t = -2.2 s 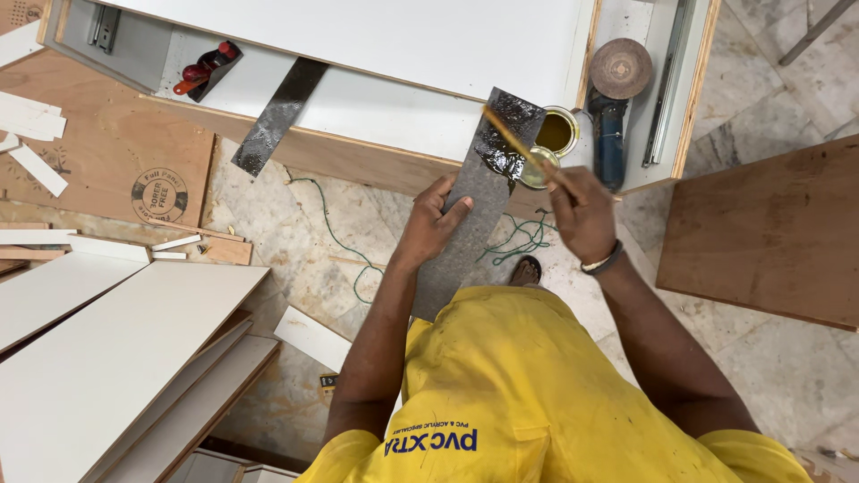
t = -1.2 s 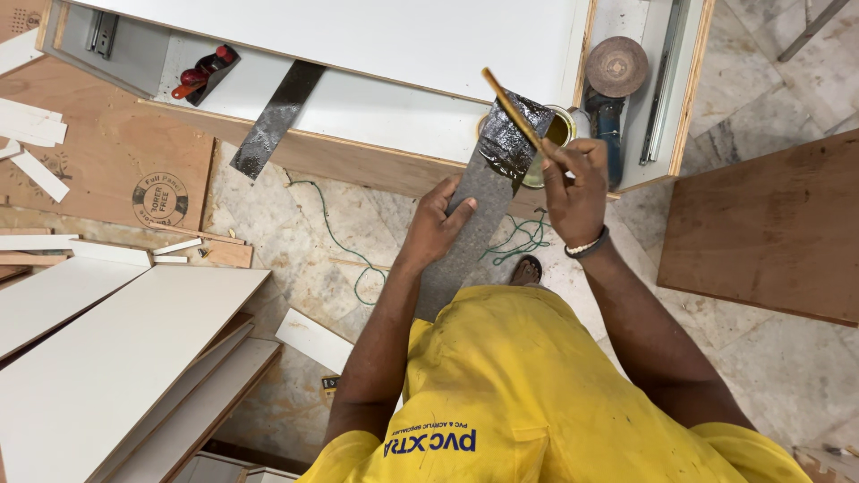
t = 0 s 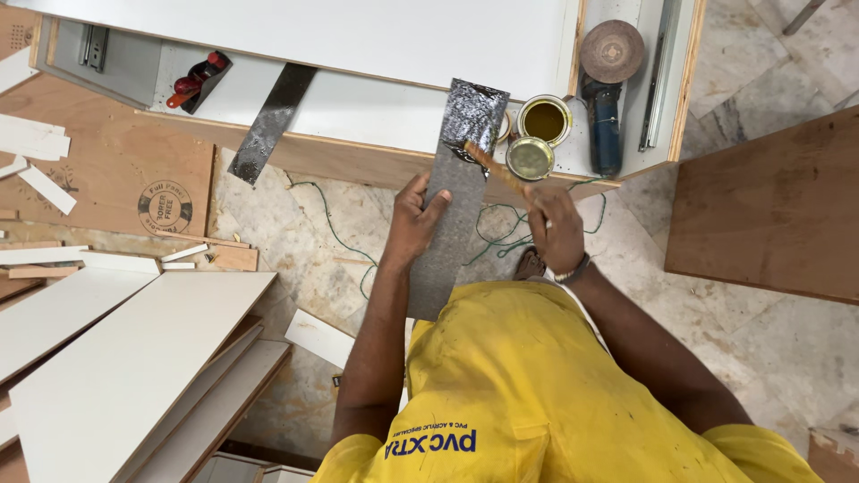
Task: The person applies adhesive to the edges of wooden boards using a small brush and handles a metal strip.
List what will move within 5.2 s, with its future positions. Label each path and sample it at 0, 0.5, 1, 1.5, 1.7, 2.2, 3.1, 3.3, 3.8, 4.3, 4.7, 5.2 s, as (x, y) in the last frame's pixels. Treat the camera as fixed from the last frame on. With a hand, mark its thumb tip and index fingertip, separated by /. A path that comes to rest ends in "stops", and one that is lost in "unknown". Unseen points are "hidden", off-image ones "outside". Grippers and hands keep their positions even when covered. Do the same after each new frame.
long gray laminate strip: (454, 199) (464, 198) (468, 208) (467, 203) (471, 196) (442, 190) (457, 196) (465, 190) (468, 189) (442, 180) (453, 177) (444, 174)
wooden glue spreader stick: (507, 178) (530, 120) (508, 158) (487, 184) (486, 190) (489, 207) (470, 201) (476, 187) (455, 203) (484, 211) (495, 154) (457, 188)
left hand: (448, 192)/(450, 170) (457, 213)/(460, 208) (465, 217)/(461, 220) (462, 214)/(464, 209) (459, 209)/(462, 202) (435, 199)/(440, 194) (453, 219)/(456, 211) (454, 226)/(454, 220) (457, 225)/(459, 219) (439, 213)/(442, 205) (448, 238)/(447, 225) (446, 225)/(444, 215)
right hand: (533, 205)/(528, 186) (553, 155)/(550, 139) (533, 184)/(529, 171) (512, 208)/(506, 194) (510, 207)/(505, 197) (518, 231)/(518, 219) (498, 222)/(490, 206) (501, 209)/(496, 194) (489, 222)/(482, 206) (509, 230)/(513, 222) (523, 184)/(519, 169) (490, 208)/(478, 193)

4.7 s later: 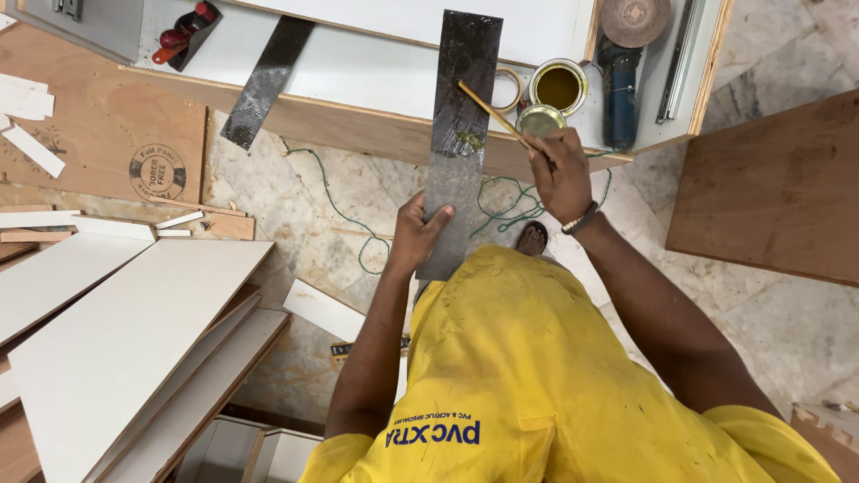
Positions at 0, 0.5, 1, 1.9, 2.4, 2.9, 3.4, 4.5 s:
long gray laminate strip: (458, 145) (449, 141) (459, 118) (450, 133) (465, 151) (460, 142) (462, 137) (425, 122)
wooden glue spreader stick: (503, 121) (462, 156) (466, 126) (509, 183) (496, 131) (470, 197) (462, 200) (483, 186)
left hand: (450, 210)/(451, 196) (449, 196)/(448, 185) (454, 179)/(451, 163) (455, 204)/(454, 192) (469, 215)/(465, 200) (463, 216)/(459, 200) (467, 224)/(463, 212) (442, 199)/(441, 194)
right hand: (533, 154)/(529, 137) (497, 179)/(485, 162) (501, 156)/(497, 143) (549, 201)/(542, 196) (536, 152)/(524, 139) (508, 213)/(496, 199) (490, 219)/(483, 204) (519, 209)/(512, 197)

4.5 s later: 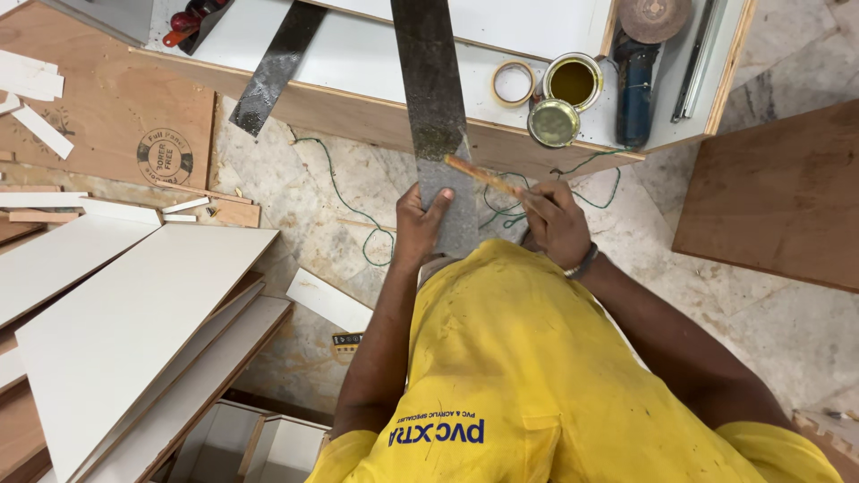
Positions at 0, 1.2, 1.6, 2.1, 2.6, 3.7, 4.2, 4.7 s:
long gray laminate strip: (435, 114) (464, 117) (458, 117) (480, 111) (489, 109) (484, 114) (465, 109) (461, 109)
wooden glue spreader stick: (491, 180) (618, 95) (589, 90) (609, 109) (617, 107) (575, 118) (519, 163) (523, 152)
left hand: (449, 192)/(449, 187) (467, 200)/(467, 188) (463, 202)/(464, 191) (476, 195)/(476, 184) (485, 192)/(488, 183) (482, 194)/(485, 187) (471, 184)/(472, 173) (468, 178)/(469, 168)
right hand: (527, 205)/(521, 192) (647, 99)/(643, 97) (612, 92)/(610, 91) (623, 143)/(615, 141) (620, 140)/(592, 152) (601, 150)/(579, 170) (552, 178)/(544, 204) (545, 177)/(546, 160)

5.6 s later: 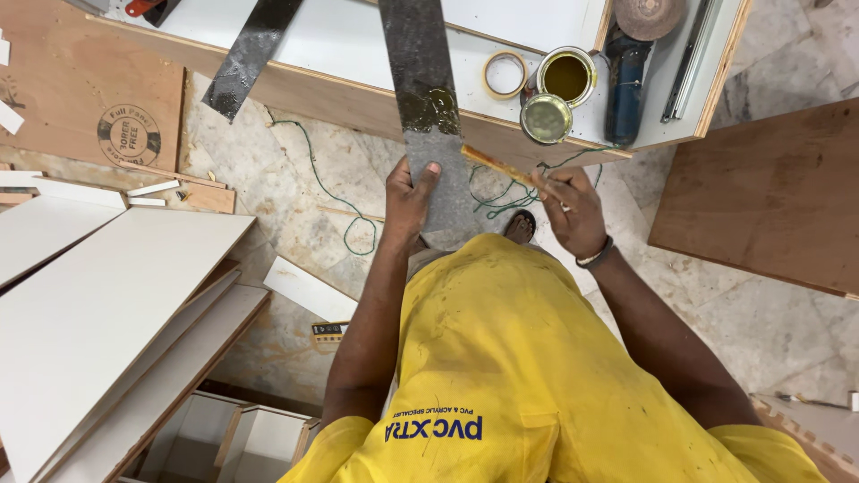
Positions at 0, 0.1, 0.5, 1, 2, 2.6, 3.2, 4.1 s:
long gray laminate strip: (428, 99) (438, 98) (457, 101) (456, 102) (443, 99) (477, 105) (472, 107) (462, 103)
wooden glue spreader stick: (507, 170) (513, 144) (501, 107) (484, 152) (487, 153) (520, 105) (498, 143) (486, 165)
left hand: (436, 163)/(438, 155) (444, 170)/(447, 163) (461, 176)/(464, 170) (459, 177)/(463, 169) (448, 174)/(457, 164) (456, 191)/(468, 175) (458, 193)/(473, 171) (448, 176)/(461, 159)
right hand: (543, 191)/(536, 173) (550, 165)/(544, 152) (542, 127)/(533, 114) (524, 167)/(514, 152) (519, 181)/(517, 166) (561, 135)/(552, 120) (532, 164)/(523, 152) (513, 197)/(510, 179)

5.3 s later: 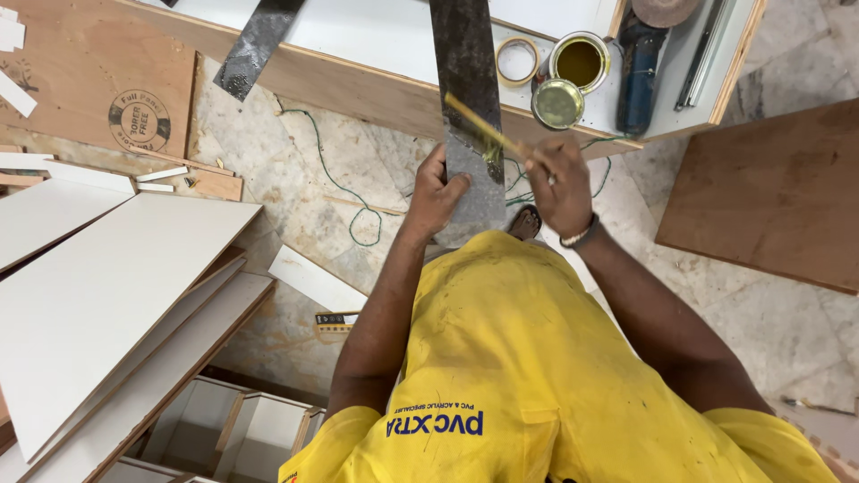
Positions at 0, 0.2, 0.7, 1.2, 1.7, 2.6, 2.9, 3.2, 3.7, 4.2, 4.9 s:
long gray laminate strip: (468, 94) (479, 92) (474, 86) (432, 76) (453, 86) (449, 113) (443, 112) (434, 106) (413, 98) (392, 90) (437, 103)
wooden glue spreader stick: (494, 133) (492, 126) (497, 123) (522, 167) (521, 140) (500, 142) (490, 156) (490, 166) (494, 177) (499, 201) (486, 157)
left hand: (465, 179)/(471, 154) (471, 178)/(478, 149) (461, 170)/(470, 138) (438, 151)/(442, 128) (447, 148)/(461, 121) (410, 122)/(464, 107) (411, 124)/(452, 107) (407, 120)/(440, 103) (386, 108)/(415, 87) (374, 107)/(401, 86) (415, 116)/(449, 102)
right hand: (527, 162)/(520, 151) (525, 153)/(521, 139) (527, 158)/(525, 140) (544, 203)/(540, 188) (516, 195)/(531, 166) (533, 165)/(530, 155) (525, 172)/(518, 162) (525, 178)/(518, 171) (530, 191)/(522, 182) (538, 210)/(530, 201) (522, 172)/(517, 161)

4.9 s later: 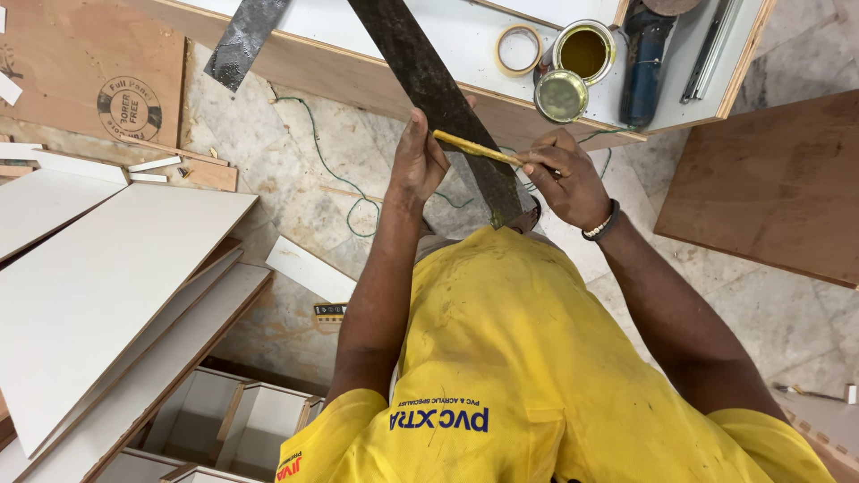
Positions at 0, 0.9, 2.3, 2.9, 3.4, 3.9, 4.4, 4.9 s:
long gray laminate strip: (438, 97) (398, 83) (423, 99) (410, 106) (412, 106) (395, 105) (404, 100) (395, 108)
wooden glue spreader stick: (487, 153) (489, 195) (491, 155) (503, 192) (491, 171) (501, 207) (492, 176) (509, 192)
left hand: (415, 111)/(450, 95) (382, 102)/(410, 81) (391, 105)/(435, 91) (373, 106)/(413, 90) (380, 112)/(419, 97) (364, 113)/(397, 97) (381, 113)/(418, 104) (370, 116)/(405, 100)
right hand: (525, 169)/(519, 157) (531, 206)/(522, 194) (530, 171)/(524, 161) (541, 202)/(533, 192) (529, 186)/(524, 180) (537, 212)/(528, 206) (531, 189)/(523, 188) (542, 203)/(534, 200)

